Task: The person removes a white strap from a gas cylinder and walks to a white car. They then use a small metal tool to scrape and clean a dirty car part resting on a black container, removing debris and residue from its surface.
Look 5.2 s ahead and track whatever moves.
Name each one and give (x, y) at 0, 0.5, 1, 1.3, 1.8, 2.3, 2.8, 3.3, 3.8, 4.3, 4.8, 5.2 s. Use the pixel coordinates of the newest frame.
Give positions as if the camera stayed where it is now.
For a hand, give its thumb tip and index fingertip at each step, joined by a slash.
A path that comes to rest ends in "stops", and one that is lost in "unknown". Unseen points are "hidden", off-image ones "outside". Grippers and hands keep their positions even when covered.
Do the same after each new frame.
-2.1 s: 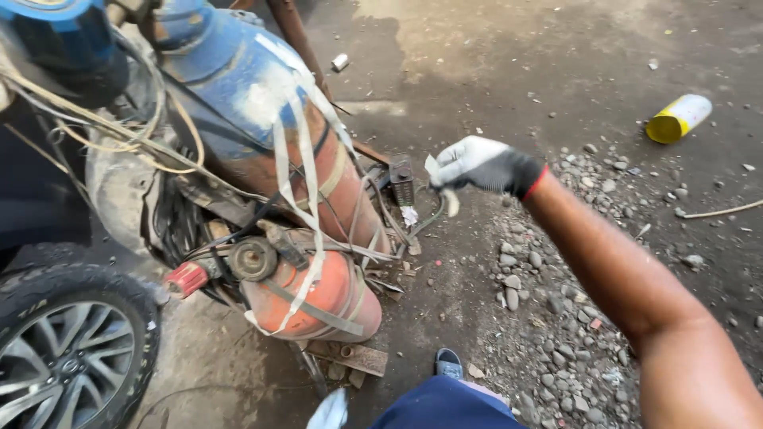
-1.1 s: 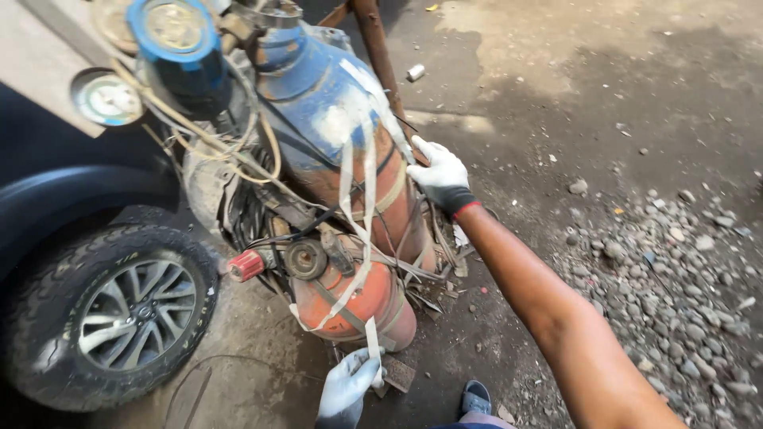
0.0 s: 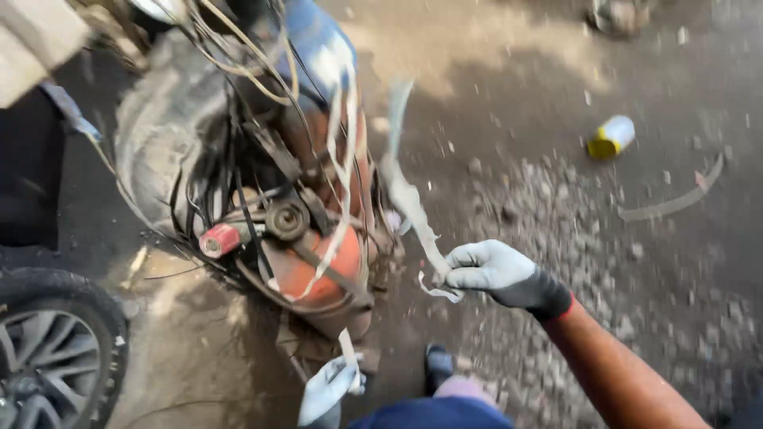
long crumpled white tape strip: (411, 212) outside outside outside hidden hidden hidden hidden hidden outside outside outside
short white tape strip: (349, 355) (526, 352) outside hidden hidden hidden hidden hidden hidden hidden hidden hidden
left hand: (358, 372)/(365, 363) (495, 339)/(502, 338) outside outside outside unknown
right hand: (456, 290)/(454, 295) outside outside outside outside unknown

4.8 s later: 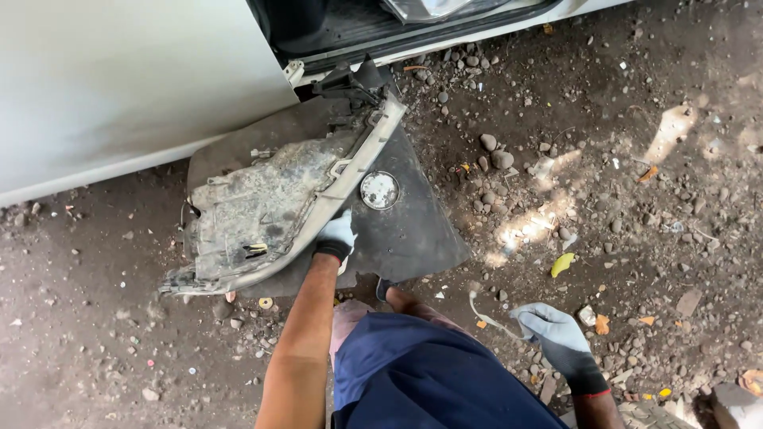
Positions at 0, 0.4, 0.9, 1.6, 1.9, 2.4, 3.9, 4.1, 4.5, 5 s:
long crumpled white tape strip: (343, 262) (345, 268) (304, 286) (319, 257) (327, 240) (299, 313) stops
short white tape strip: (495, 322) (488, 306) (474, 311) (471, 306) (422, 297) (335, 320) (257, 265) (262, 267) (252, 269) (252, 270)
left hand: (348, 212)/(341, 209) (348, 233)/(334, 232) (350, 230)/(344, 232) (361, 240)/(348, 219) (346, 257)/(337, 249) (334, 335)/(337, 298) (234, 274)/(232, 273) (237, 273)/(237, 273) stops
right hand: (523, 317)/(513, 314) (525, 311)/(515, 307) (509, 314)/(500, 309) (498, 307)/(489, 303) (449, 291)/(436, 285) (340, 304)/(324, 303) (296, 303)/(298, 284) (284, 302)/(284, 275) (277, 299)/(271, 265) (248, 279)/(270, 274)

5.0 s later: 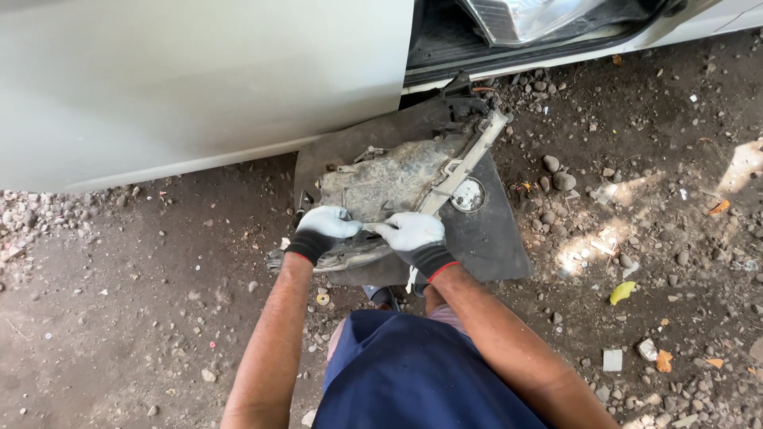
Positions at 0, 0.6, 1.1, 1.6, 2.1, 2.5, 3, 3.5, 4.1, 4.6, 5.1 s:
left hand: (361, 228)/(347, 228) (360, 224)/(350, 224) (359, 224)/(349, 223) (360, 225)/(351, 221) (364, 223)/(353, 224) (368, 233)/(361, 236) (354, 232)/(348, 236) (357, 225)/(344, 230) stops
right hand: (375, 229)/(387, 231) (367, 220)/(393, 217) (385, 224)/(397, 217) (368, 220)/(395, 219) (368, 216)/(384, 221) (368, 220)/(385, 223) (371, 212)/(393, 222) (390, 231)/(402, 225) (387, 236)/(395, 234) (390, 233)/(409, 223) (370, 231)/(399, 222)

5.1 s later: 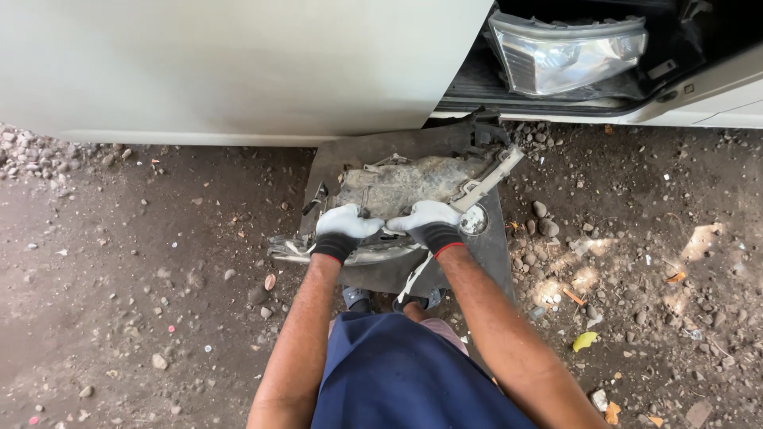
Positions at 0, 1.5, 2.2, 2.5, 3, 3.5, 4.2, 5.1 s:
left hand: (382, 222)/(359, 219) (388, 226)/(381, 222) (376, 228)/(364, 225) (379, 229)/(365, 224) (381, 229)/(364, 222) (382, 230)/(366, 225) (381, 234)/(371, 231) (382, 227)/(358, 205)
right hand: (390, 225)/(416, 223) (413, 231)/(417, 232) (407, 229)/(414, 229) (404, 231)/(413, 231) (415, 228)/(423, 226) (386, 228)/(427, 213) (385, 223)/(430, 203) (410, 230)/(422, 221)

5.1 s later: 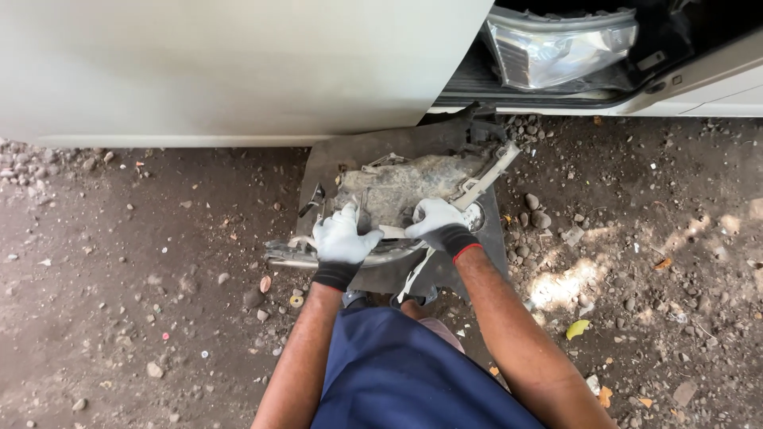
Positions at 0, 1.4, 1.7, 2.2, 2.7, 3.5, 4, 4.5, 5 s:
left hand: (381, 233)/(356, 211) (389, 245)/(387, 239) (382, 236)/(374, 226) (379, 242)/(373, 219) (379, 242)/(375, 210) (385, 245)/(370, 199) (384, 245)/(371, 199) (383, 243)/(372, 198) (376, 241)/(373, 205)
right hand: (409, 235)/(421, 224) (405, 243)/(408, 245) (407, 238)/(413, 239) (402, 240)/(408, 237) (404, 243)/(408, 241) (408, 234)/(417, 232) (406, 238)/(419, 232) (386, 239)/(407, 235) (385, 238)/(404, 235)

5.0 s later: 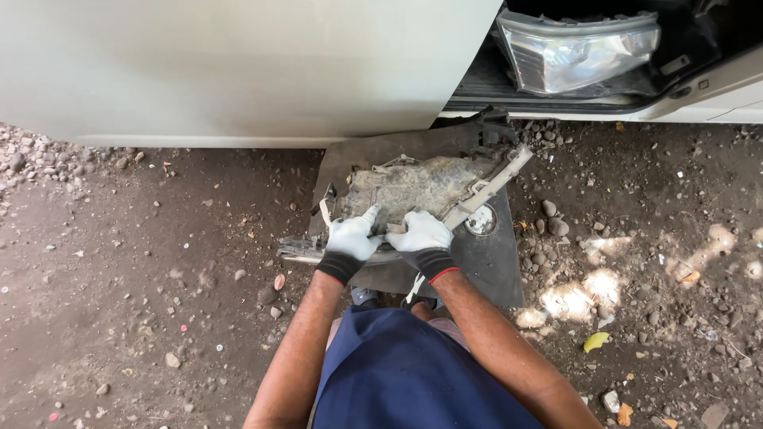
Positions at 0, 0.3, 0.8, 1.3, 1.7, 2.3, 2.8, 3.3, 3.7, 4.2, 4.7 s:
long crumpled white tape strip: (416, 285) (416, 285) (416, 285) (416, 285) (416, 285) (416, 285) (416, 285) (428, 272) (434, 267) (424, 261) (427, 254)
left hand: (380, 240)/(378, 205) (377, 242)/(371, 235) (381, 253)/(375, 255) (324, 279)/(320, 275) (315, 299)/(312, 296) (367, 302)/(369, 300) (389, 285)/(391, 282) (417, 301)/(421, 292) (436, 290)/(428, 268) (400, 269)/(388, 227) (393, 268)/(382, 223)
right hand: (388, 237)/(407, 234) (388, 238)/(406, 235) (386, 240)/(406, 238) (385, 234)/(406, 234) (386, 236)/(406, 232) (400, 223)/(405, 223) (420, 255)/(420, 261) (431, 292)/(427, 293) (483, 293)/(478, 294) (497, 288)/(495, 288) (494, 277)/(498, 274)

